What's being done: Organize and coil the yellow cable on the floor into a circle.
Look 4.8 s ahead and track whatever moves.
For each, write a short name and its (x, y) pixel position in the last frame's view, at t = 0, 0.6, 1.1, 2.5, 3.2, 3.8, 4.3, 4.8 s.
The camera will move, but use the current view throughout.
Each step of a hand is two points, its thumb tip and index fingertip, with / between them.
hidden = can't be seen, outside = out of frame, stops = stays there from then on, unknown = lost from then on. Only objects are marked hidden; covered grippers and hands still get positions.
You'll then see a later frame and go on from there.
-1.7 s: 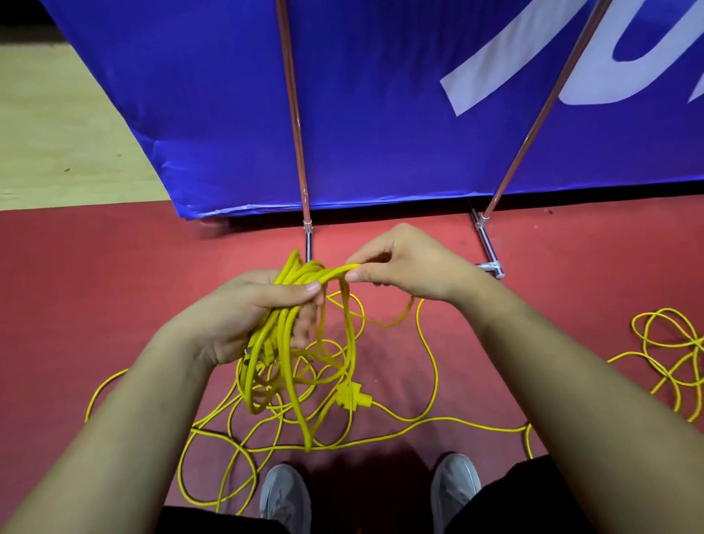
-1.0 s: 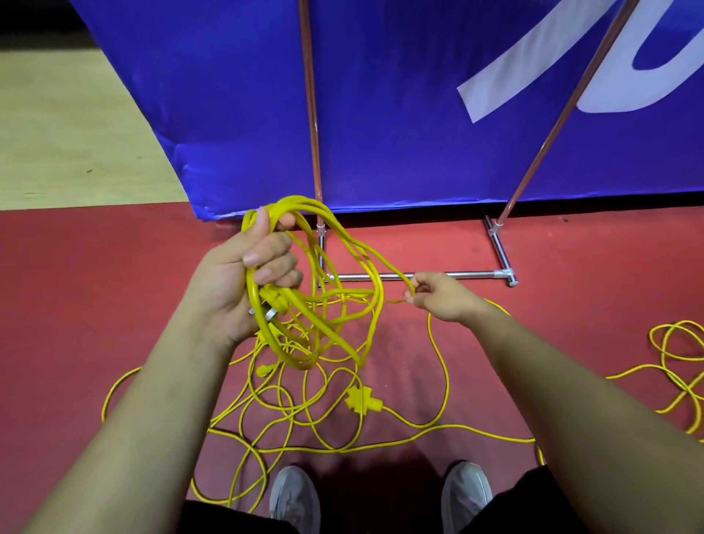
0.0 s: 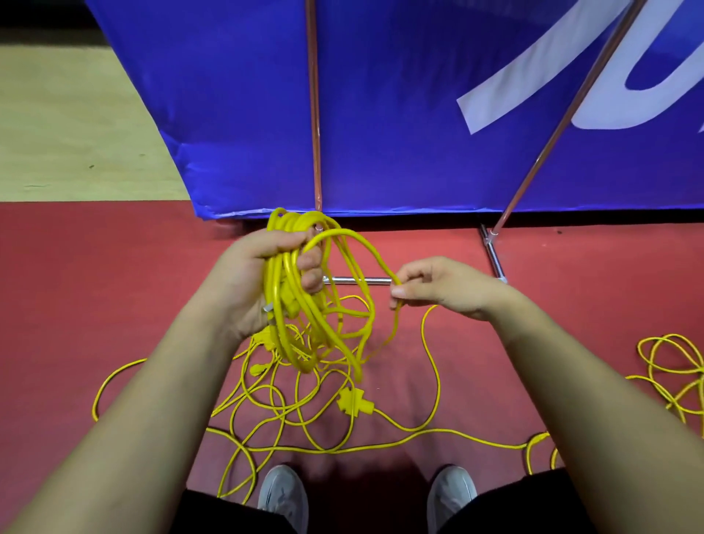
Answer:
yellow extension cable: (299, 295) (310, 311) (286, 305) (291, 307) (283, 285) (295, 291) (298, 299) (306, 318)
left hand: (312, 239)/(317, 248) (335, 266)/(349, 276) (328, 275)/(328, 277) (317, 271)/(323, 273) (293, 248)/(321, 234) (329, 268)/(328, 283) (329, 267)/(333, 271) (339, 287)/(344, 297)
right hand: (393, 292)/(395, 298) (369, 267)/(372, 274) (400, 281)/(399, 283) (395, 292)/(403, 295) (426, 290)/(433, 299) (370, 351)/(381, 357) (397, 280)/(406, 280) (348, 285)/(373, 281)

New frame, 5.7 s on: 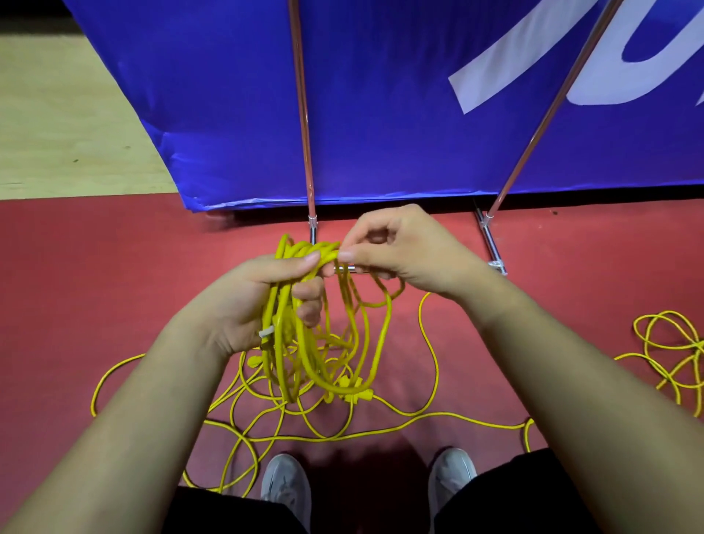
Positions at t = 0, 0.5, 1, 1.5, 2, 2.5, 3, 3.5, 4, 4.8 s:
yellow extension cable: (295, 310) (287, 308) (284, 307) (261, 266) (293, 291) (274, 294) (275, 306) (275, 307) (267, 297) (267, 303)
left hand: (327, 263)/(335, 276) (308, 265)/(324, 275) (313, 260)/(313, 266) (255, 199)/(266, 212) (325, 259)/(330, 267) (297, 253)/(312, 263) (315, 260)/(313, 263) (294, 257)/(315, 269) (292, 253)/(300, 257) (275, 222)/(287, 236)
right hand: (343, 254)/(348, 257) (386, 239)/(377, 237) (360, 263)/(363, 267) (386, 287)/(393, 289) (331, 263)/(342, 268) (376, 237)/(379, 239) (331, 256)/(345, 268) (369, 235)/(367, 241) (367, 296)/(380, 299) (388, 296)/(396, 295)

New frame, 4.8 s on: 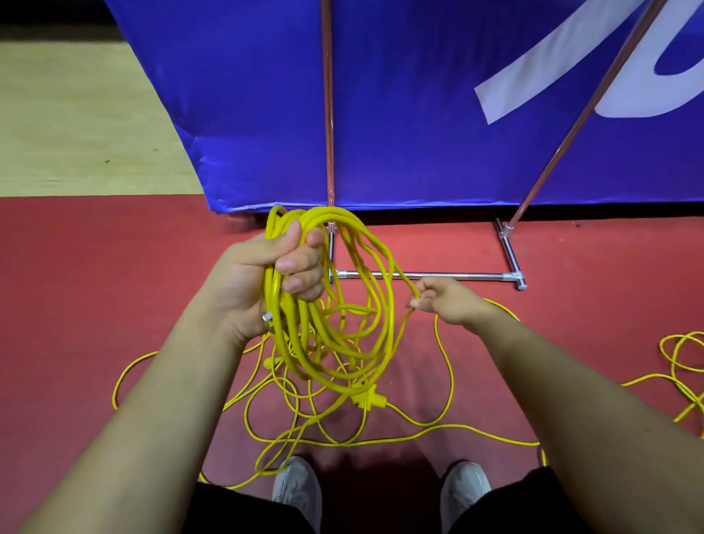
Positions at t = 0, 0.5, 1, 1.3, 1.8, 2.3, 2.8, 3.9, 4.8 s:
yellow extension cable: (295, 306) (316, 290) (304, 280) (302, 289) (308, 298) (324, 315) (318, 321) (287, 267) (312, 298)
left hand: (314, 227)/(324, 242) (344, 258)/(353, 260) (321, 233)/(327, 242) (332, 260)/(342, 264) (338, 254)/(337, 256) (351, 266)/(364, 289) (350, 281)/(370, 292) (287, 216)/(293, 219) (345, 267)/(349, 275)
right hand: (410, 304)/(418, 303) (373, 300)/(382, 305) (416, 284)/(421, 292) (410, 235)/(403, 250) (393, 294)/(405, 296) (363, 268)/(372, 268) (394, 251)/(395, 257) (427, 247)/(424, 254) (398, 252)/(401, 254)

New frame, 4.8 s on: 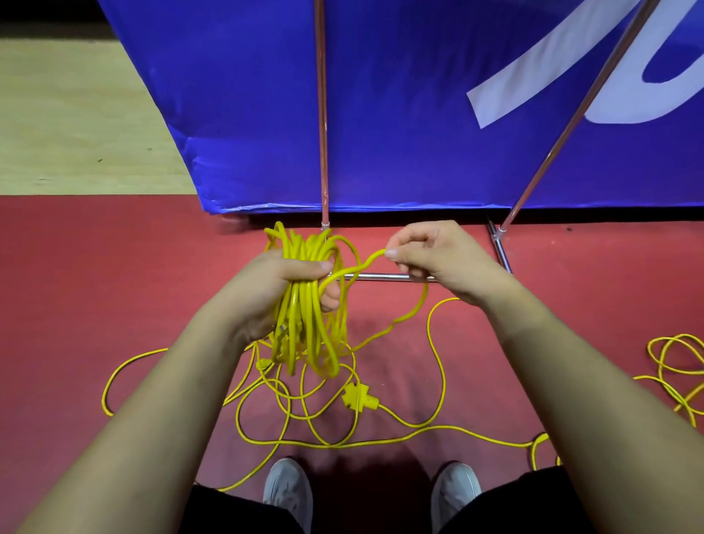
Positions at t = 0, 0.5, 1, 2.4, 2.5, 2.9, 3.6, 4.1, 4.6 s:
yellow extension cable: (301, 299) (305, 313) (308, 317) (301, 317) (304, 316) (302, 318) (295, 311) (277, 273) (292, 292)
left hand: (334, 270)/(338, 277) (334, 265)/(329, 264) (336, 284)/(355, 290) (313, 251)/(339, 283) (317, 255)/(342, 287) (340, 281)/(342, 282) (322, 257)/(329, 266) (300, 238)/(313, 233) (314, 250)/(321, 263)
right hand: (388, 255)/(390, 257) (365, 277)/(369, 283) (357, 271)/(360, 270) (391, 247)/(399, 244) (378, 258)/(385, 254) (377, 289)/(379, 286) (391, 263)/(393, 264) (375, 287)/(385, 293) (370, 301)/(373, 301)

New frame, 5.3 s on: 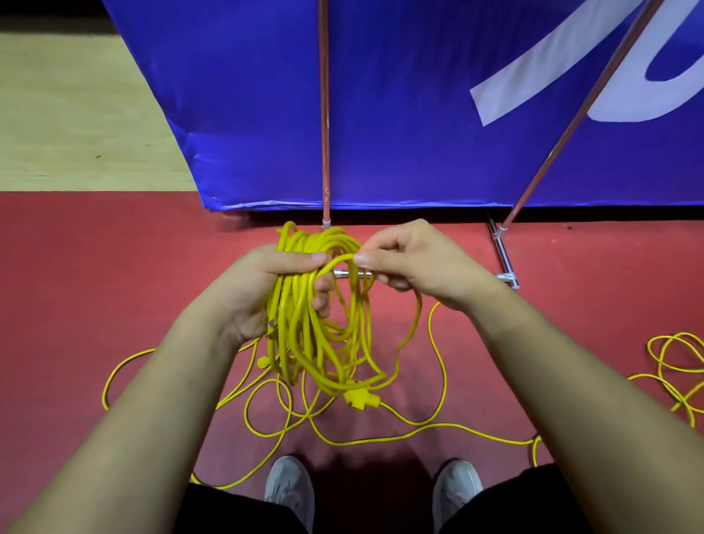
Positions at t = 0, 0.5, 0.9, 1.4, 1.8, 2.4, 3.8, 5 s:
yellow extension cable: (303, 308) (298, 309) (294, 305) (299, 321) (289, 301) (301, 315) (289, 297) (299, 303)
left hand: (336, 262)/(335, 269) (326, 270)/(346, 277) (334, 269)/(328, 259) (336, 281)/(338, 293) (326, 268)/(324, 265) (331, 260)/(337, 267) (330, 269)/(333, 269) (331, 260)/(331, 257)
right hand: (356, 257)/(364, 272) (379, 253)/(383, 260) (364, 295)/(378, 297) (364, 272)/(375, 271) (393, 284)/(409, 294) (379, 258)/(390, 271) (394, 242)/(397, 241) (363, 280)/(376, 283)

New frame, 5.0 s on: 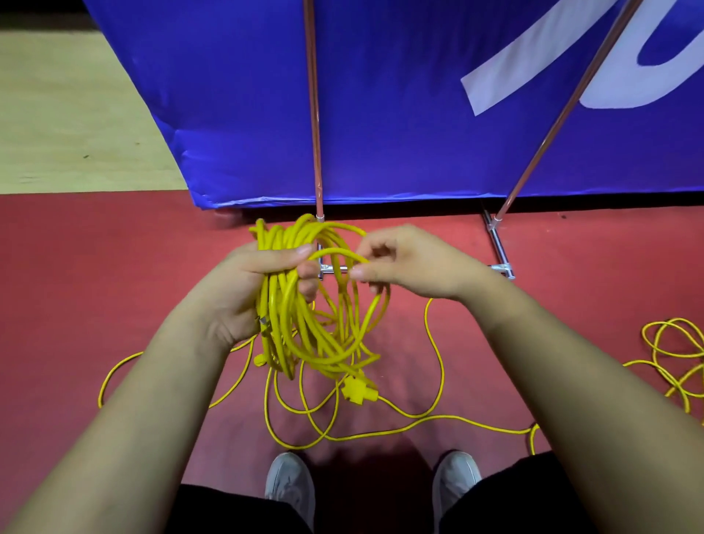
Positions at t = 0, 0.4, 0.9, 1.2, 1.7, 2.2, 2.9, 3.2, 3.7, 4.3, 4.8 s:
yellow extension cable: (288, 299) (286, 311) (279, 289) (282, 321) (256, 262) (260, 273) (280, 282) (258, 284) (309, 300) (298, 306) (275, 312)
left hand: (319, 254)/(319, 251) (311, 263)/(328, 279) (304, 246)/(300, 250) (319, 272)/(312, 279) (234, 194)/(244, 195) (267, 222)/(276, 222) (299, 238)/(302, 238) (284, 249)/(281, 250) (330, 276)/(337, 274) (329, 271)/(328, 269) (299, 255)/(311, 268)
right hand: (354, 275)/(367, 277) (374, 246)/(377, 246) (384, 290)/(392, 290) (390, 239)/(392, 244) (396, 290)/(403, 292) (376, 260)/(378, 272) (383, 278)/(389, 280) (395, 202)/(387, 215) (353, 220)/(358, 245) (343, 265)/(356, 274) (377, 238)/(372, 248)

